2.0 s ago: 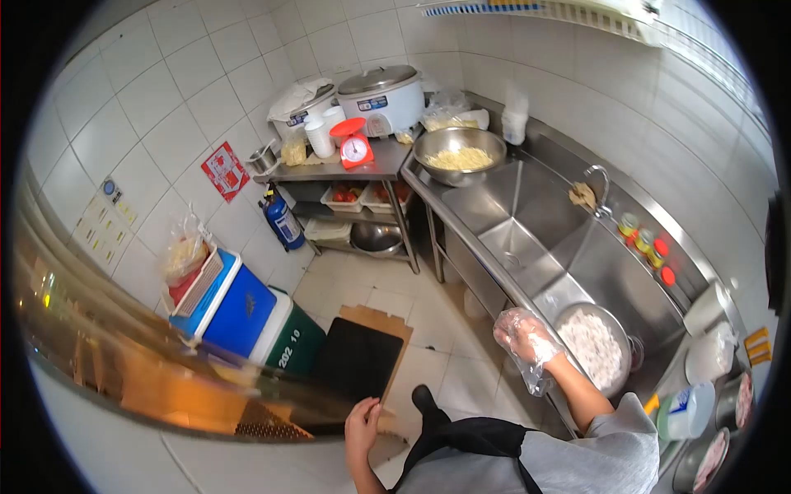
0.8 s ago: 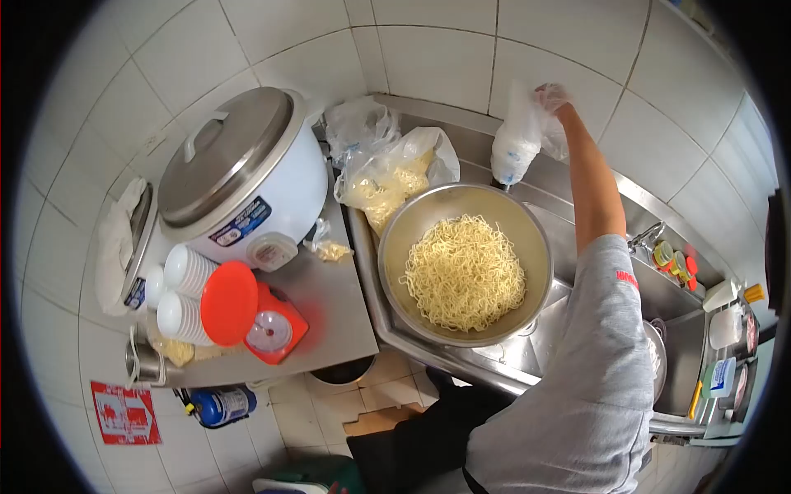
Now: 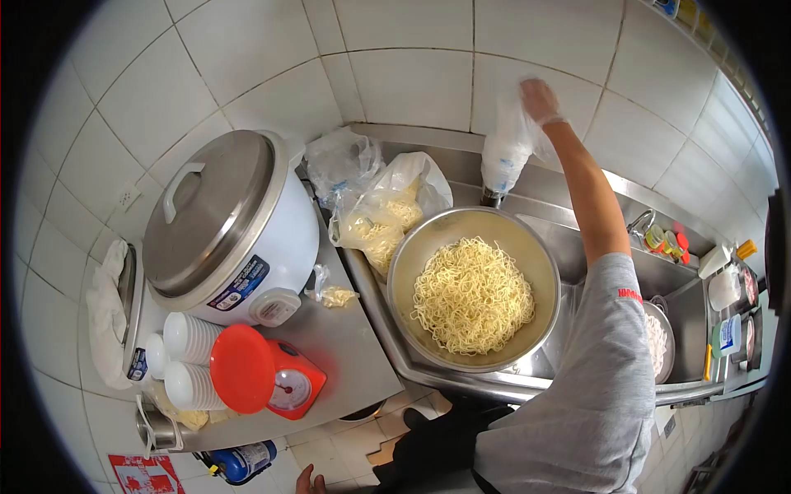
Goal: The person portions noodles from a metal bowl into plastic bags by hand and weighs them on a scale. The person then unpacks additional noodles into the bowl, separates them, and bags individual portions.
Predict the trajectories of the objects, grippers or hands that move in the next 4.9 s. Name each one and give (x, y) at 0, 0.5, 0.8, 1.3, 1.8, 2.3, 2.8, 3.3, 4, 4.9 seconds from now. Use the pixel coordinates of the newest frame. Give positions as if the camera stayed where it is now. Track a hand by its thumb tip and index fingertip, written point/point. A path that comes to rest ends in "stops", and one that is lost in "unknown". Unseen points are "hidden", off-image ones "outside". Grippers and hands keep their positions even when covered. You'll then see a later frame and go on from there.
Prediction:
clear plastic bag: hidden hidden (513, 105) (527, 74) (535, 70) (576, 60) (543, 112) (316, 282) (323, 402) (418, 337)
clear plastic bag: hidden hidden hidden hidden hidden hidden (574, 96) (435, 129) (369, 297) (369, 297)
left hand: (320, 477)/(312, 469) (471, 242)/(459, 224) (522, 160)/(483, 129) (517, 161)/(479, 137) (519, 144)/(495, 126) (556, 99)/(537, 83) (518, 113)/(516, 117) (275, 333)/(259, 293) (361, 423)/(343, 389) (389, 333)/(401, 320)
right hand: (523, 91)/(519, 88) (522, 87)/(522, 86) (527, 97)/(525, 95) (546, 48)/(542, 42) (561, 42)/(561, 39) (620, 40)/(622, 41) (605, 83)/(608, 87) (486, 120)/(486, 127) (364, 400)/(359, 386) (495, 286)/(491, 267)

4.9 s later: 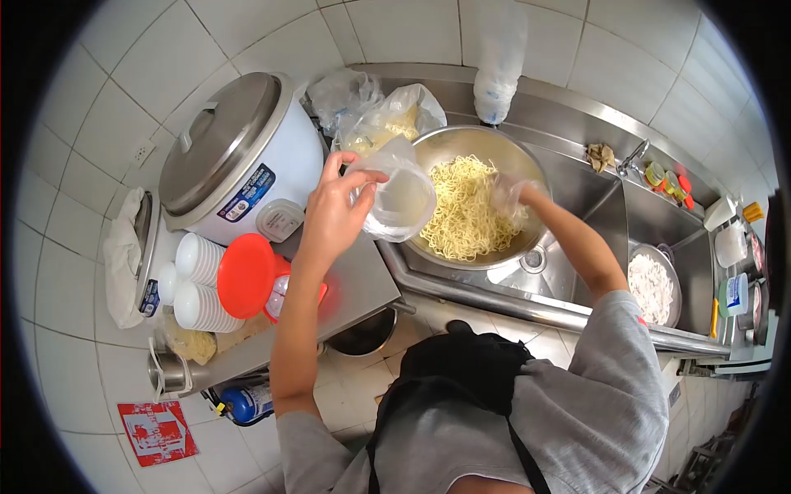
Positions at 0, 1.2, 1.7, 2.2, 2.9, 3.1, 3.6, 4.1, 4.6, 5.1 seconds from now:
clear plastic bag: (395, 195) (391, 137) (413, 110) (452, 158) (455, 180) (452, 170) (413, 100) (442, 203) (446, 211) (445, 209)
yellow noodles: (470, 210) (474, 154) (494, 83) (469, 187) (479, 192) (471, 198) (454, 85) (458, 222) (463, 210) (460, 226)
left hand: (369, 189)/(380, 179) (394, 156)/(378, 126) (409, 128)/(401, 95) (440, 183)/(460, 150) (459, 180)/(447, 149) (460, 148)/(433, 118) (397, 81)/(390, 45) (445, 193)/(445, 165) (428, 194)/(432, 188) (428, 209)/(432, 199)
right hand: (488, 196)/(484, 180) (485, 136)/(480, 105) (505, 68)/(501, 60) (476, 152)/(466, 155) (470, 151)/(473, 144) (459, 195)/(462, 183) (490, 80)/(484, 70) (449, 202)/(442, 195) (471, 215)/(471, 187) (457, 191)/(452, 181)

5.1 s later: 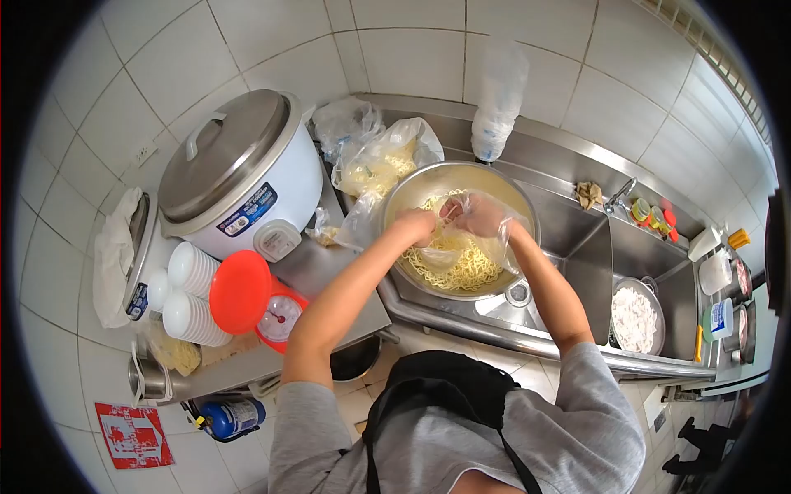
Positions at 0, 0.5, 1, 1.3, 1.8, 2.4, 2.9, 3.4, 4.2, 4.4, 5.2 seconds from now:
clear plastic bag: (440, 242) (441, 237) (438, 241) (437, 238) (436, 236) (440, 230) (439, 228) (435, 229) (438, 237) (434, 234) (262, 267)
yellow noodles: (460, 257) (460, 257) (458, 241) (465, 250) (450, 245) (444, 245) (345, 325) stops
left hand: (423, 241)/(428, 231) (428, 222)/(428, 211) (424, 225)/(425, 201) (430, 225)/(431, 200) (431, 231)/(430, 200) (431, 230)/(431, 186) (431, 227)/(429, 185) (429, 230)/(426, 186) (424, 237)/(425, 191) (422, 237)/(420, 190) (220, 271)/(223, 224)
right hand: (453, 225)/(448, 216) (446, 214)/(440, 201) (457, 253)/(463, 232) (466, 193)/(468, 194) (459, 248)/(460, 225) (451, 259)/(458, 197) (472, 164)/(462, 152) (448, 194)/(450, 183) (450, 198)/(449, 192) (446, 201)/(448, 192) (266, 199)/(277, 195)

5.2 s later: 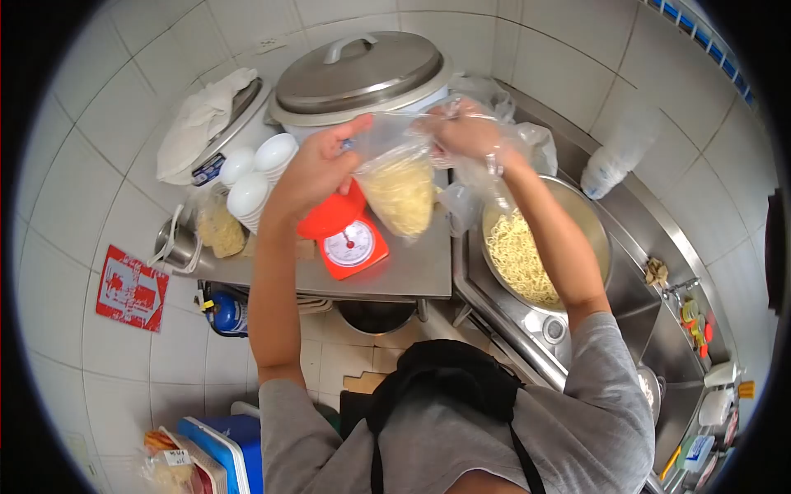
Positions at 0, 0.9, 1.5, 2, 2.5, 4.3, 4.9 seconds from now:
clear plastic bag: (398, 179) (297, 183) (303, 177) stops
left hand: (352, 164)/(372, 124) (264, 161)/(265, 139) (293, 189)/(243, 164) (323, 195)/(286, 161) (237, 160)/(228, 145) (270, 160)/(265, 141) (247, 165)/(234, 144)
right hand: (419, 125)/(425, 128) (305, 134)/(315, 125) (320, 130)/(328, 124) (338, 132)/(341, 106) (510, 202)/(524, 195) (295, 38)/(304, 25) (515, 209)/(529, 204)

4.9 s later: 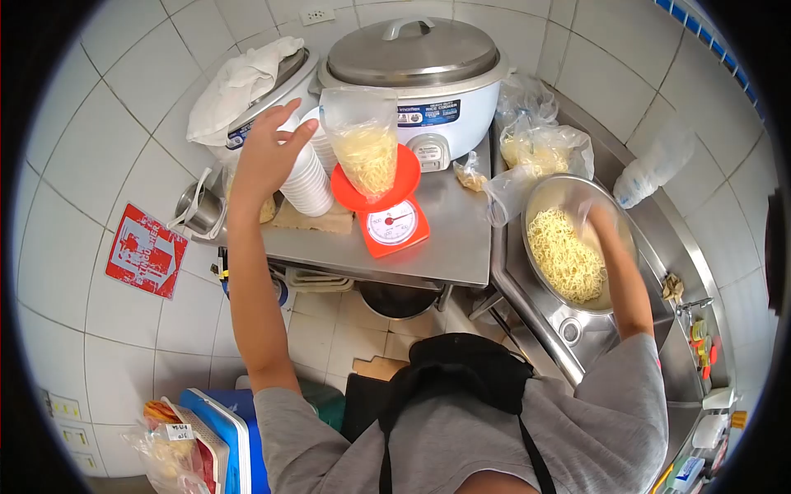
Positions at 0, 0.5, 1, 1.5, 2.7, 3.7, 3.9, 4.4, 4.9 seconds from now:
clear plastic bag: (363, 146) (363, 146) (363, 146) (366, 146) (367, 144) (377, 143) (369, 150) (425, 155) (479, 231)
left hand: (315, 121)/(298, 100) (338, 102)/(320, 82) (331, 114)/(316, 93) (346, 132)/(338, 109) (373, 150)/(349, 157) (358, 123)/(342, 105) (344, 144)/(322, 132) (370, 127)/(364, 130) (499, 198)/(501, 188)
right hand: (559, 207)/(571, 204) (558, 258)/(569, 256) (616, 148)/(616, 147) outside (443, 48)/(446, 35) (471, 102)/(445, 68) (404, 122)/(390, 104) (469, 101)/(483, 95) (484, 219)/(484, 202)

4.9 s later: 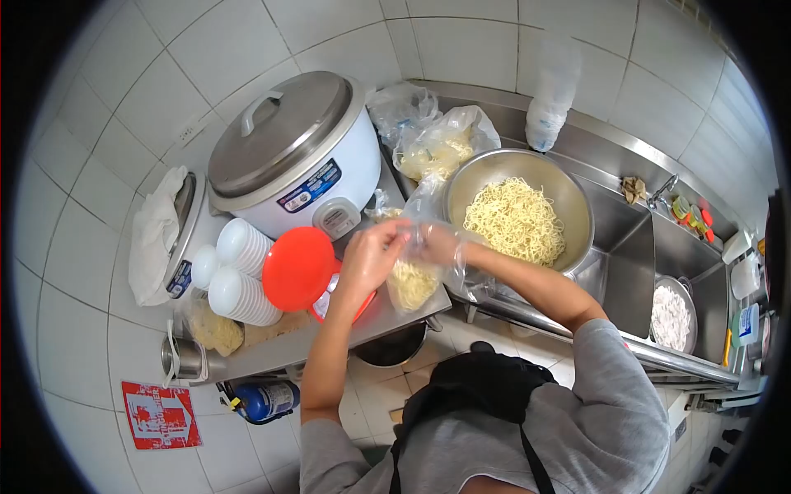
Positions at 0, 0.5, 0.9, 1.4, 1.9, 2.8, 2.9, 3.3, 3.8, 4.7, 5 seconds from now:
clear plastic bag: (410, 269) (500, 112) (495, 128) (504, 122) stops
clear plastic bag: (425, 201) (425, 201) (425, 201) (419, 207) (433, 156) (462, 149) (480, 163) (499, 188) (490, 195) (505, 161) (486, 213)
yellow noodles: (513, 222) (513, 222) (513, 222) (505, 228) (535, 170) (548, 180) (539, 200) (521, 215) (524, 218) (532, 231) (532, 231)
left hand: (403, 239)/(402, 227) (377, 326)/(365, 308) (397, 306)/(394, 297) (400, 200)/(401, 200) (407, 154)/(411, 137) (469, 152)/(478, 136) (485, 169)/(502, 155) (496, 199)/(505, 168) (512, 179)/(504, 168) (494, 151)/(498, 135) (491, 205)/(484, 179)
right hand: (410, 256)/(402, 238) (485, 88)/(491, 88) (486, 117)/(492, 112) (512, 219)/(511, 203) (531, 137)/(528, 117) (549, 172)/(542, 157) (536, 189)/(533, 177) (518, 166)/(501, 167) (523, 191)/(514, 172) (510, 130)/(507, 123) (511, 187)/(507, 164)

